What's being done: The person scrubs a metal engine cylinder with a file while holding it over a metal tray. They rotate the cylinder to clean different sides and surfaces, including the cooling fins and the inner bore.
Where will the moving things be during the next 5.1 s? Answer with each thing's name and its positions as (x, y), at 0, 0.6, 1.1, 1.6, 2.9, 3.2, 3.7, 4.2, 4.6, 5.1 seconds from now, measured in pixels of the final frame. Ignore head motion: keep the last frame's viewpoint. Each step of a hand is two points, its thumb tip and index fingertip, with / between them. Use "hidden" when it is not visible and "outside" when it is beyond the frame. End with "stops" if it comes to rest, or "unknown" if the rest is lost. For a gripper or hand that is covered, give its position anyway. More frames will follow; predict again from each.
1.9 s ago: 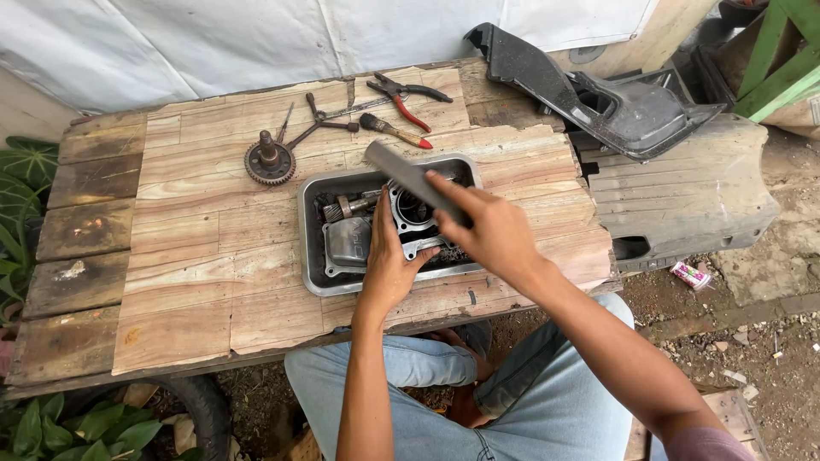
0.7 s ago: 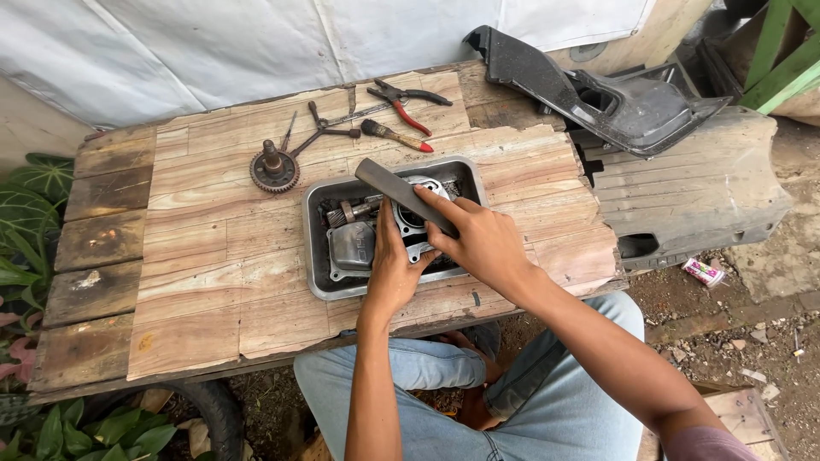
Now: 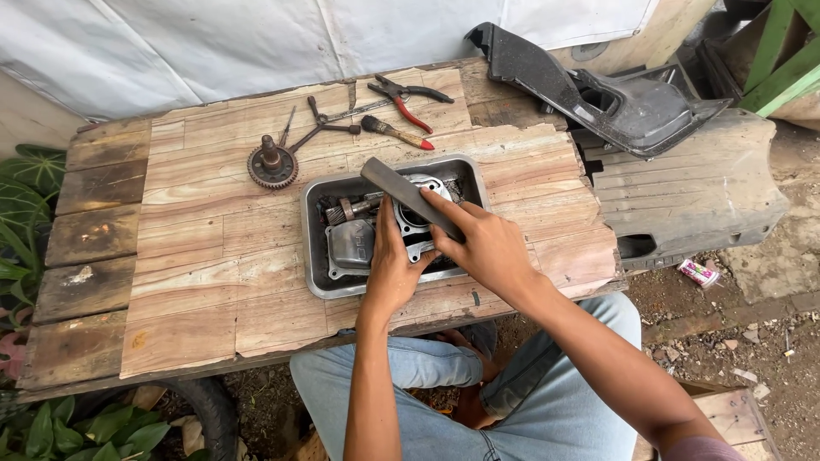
flat metal file: (415, 201) (413, 197) (408, 194) (441, 218) (444, 225) (415, 198) (421, 205) (444, 225) (430, 216) (440, 201)
right hand: (433, 231)/(424, 194) (434, 229)/(423, 193) (427, 222)/(416, 187) (459, 247)/(450, 211) (460, 258)/(454, 222) (428, 229)/(422, 193) (434, 237)/(428, 200) (457, 256)/(450, 220) (444, 249)/(437, 209) (442, 254)/(453, 199)

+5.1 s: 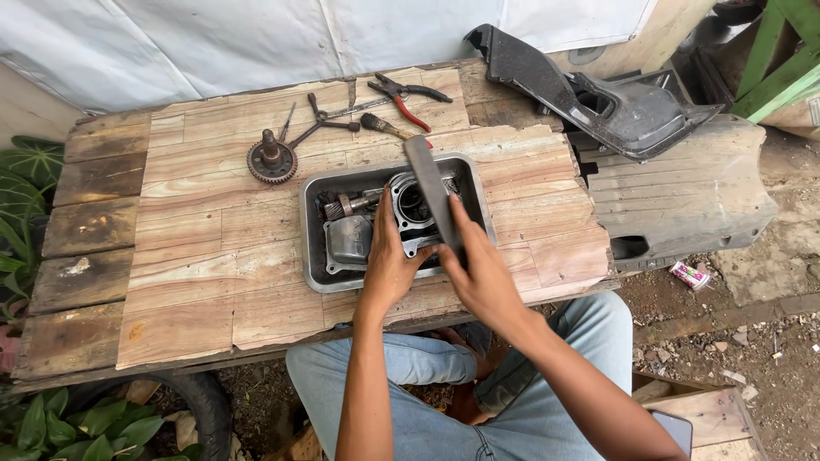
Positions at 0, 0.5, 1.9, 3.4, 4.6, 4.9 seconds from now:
flat metal file: (434, 195) (435, 214) (431, 223) (426, 191) (431, 179) (424, 229)
right hand: (435, 246)/(446, 193) (442, 260)/(448, 213) (440, 268)/(444, 219) (421, 236)/(435, 191) (418, 225)/(437, 175) (417, 275)/(431, 227)

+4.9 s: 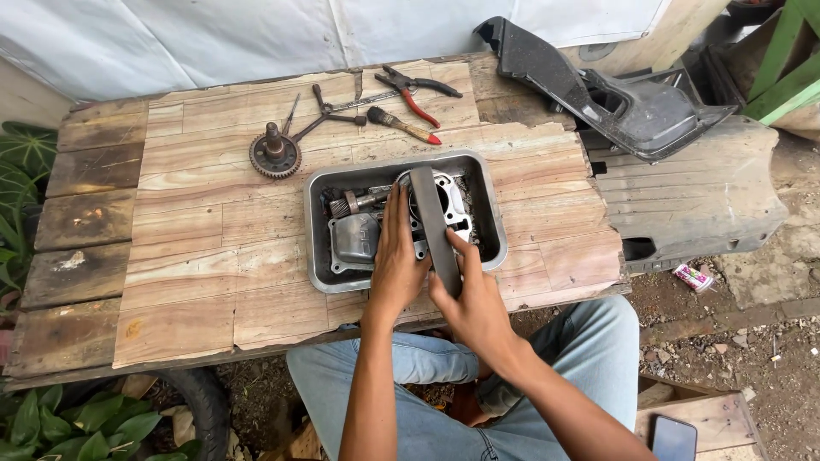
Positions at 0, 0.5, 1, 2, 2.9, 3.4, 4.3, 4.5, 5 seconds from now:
flat metal file: (436, 232) (437, 226) (438, 221) (443, 232) (447, 244) (441, 231) (449, 218) (442, 214) (439, 196)
right hand: (429, 279)/(443, 229) (429, 274)/(445, 223) (430, 267)/(444, 220) (438, 281)/(456, 228) (441, 290)/(455, 241) (437, 278)/(448, 229) (443, 268)/(457, 216) (434, 256)/(448, 208) (434, 242)/(450, 194)

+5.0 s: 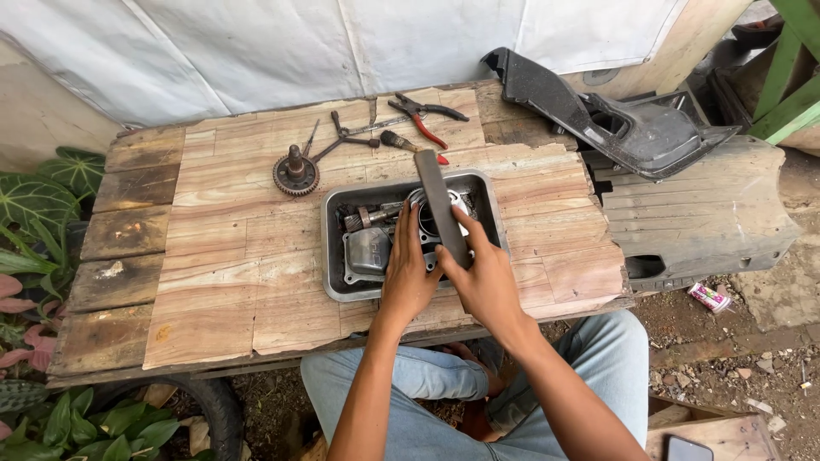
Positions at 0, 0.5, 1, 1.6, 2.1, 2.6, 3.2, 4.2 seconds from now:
flat metal file: (443, 210) (453, 213) (477, 240) (463, 253) (451, 264) (448, 246) (449, 232) (458, 204)
right hand: (439, 252)/(454, 208) (447, 256)/(459, 209) (468, 281)/(481, 234) (459, 294)/(466, 248) (456, 308)/(465, 257) (446, 285)/(453, 241) (445, 273)/(453, 226) (457, 246)/(469, 198)

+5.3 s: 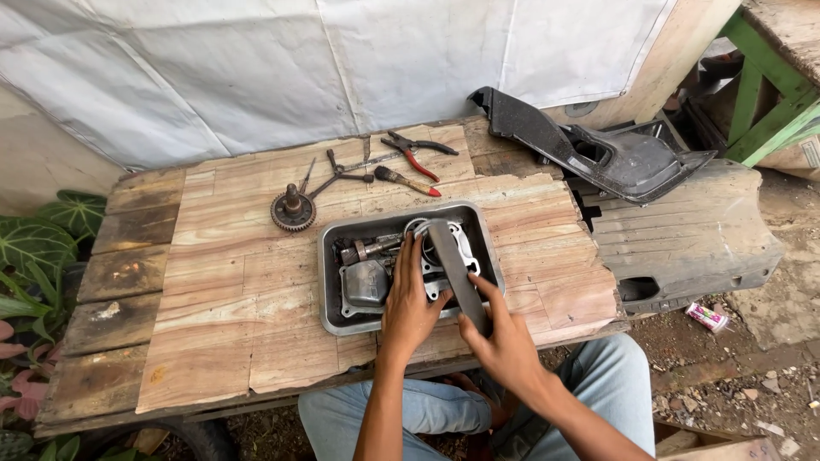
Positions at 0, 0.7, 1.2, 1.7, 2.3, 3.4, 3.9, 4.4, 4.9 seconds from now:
flat metal file: (460, 277) (449, 240) (457, 228) (452, 233) (459, 236) (454, 247) (456, 243) (459, 234) (468, 225)
left hand: (453, 293)/(416, 238) (446, 292)/(405, 238) (471, 301)/(412, 243) (461, 298)/(408, 249) stops
right hand: (459, 319)/(469, 273) (478, 269)/(465, 240) (478, 261)/(463, 233) (468, 245)/(462, 220) (472, 259)/(461, 227) (473, 260)/(453, 234) (472, 259)/(455, 233) (475, 250)/(460, 221) (483, 245)/(472, 211)

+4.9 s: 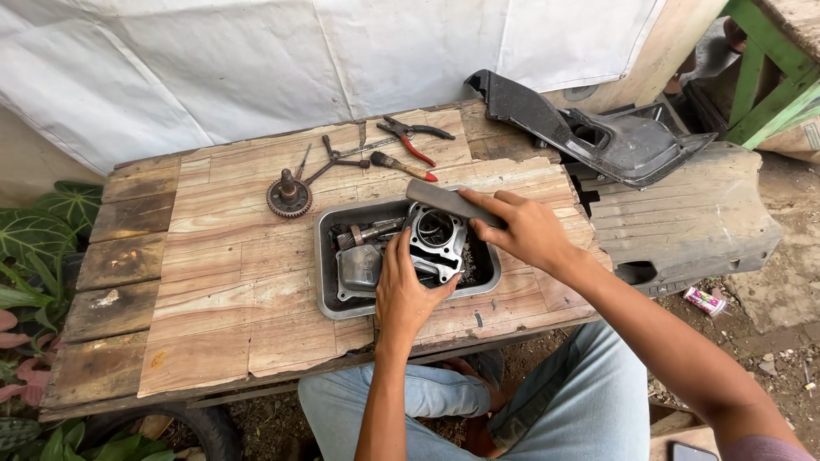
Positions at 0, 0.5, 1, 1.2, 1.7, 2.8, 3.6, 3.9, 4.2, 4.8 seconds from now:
flat metal file: (459, 206) (455, 216) (444, 234) (445, 235) (446, 235) (448, 225) (459, 225) (479, 234) (429, 224) (464, 240)
right hand: (474, 226)/(463, 192) (469, 234)/(457, 205) (462, 251)/(445, 223) (463, 252)/(449, 222) (461, 252)/(447, 222) (466, 242)/(451, 212) (476, 245)/(464, 214) (496, 251)/(482, 223) (448, 244)/(435, 214) (481, 260)/(469, 229)

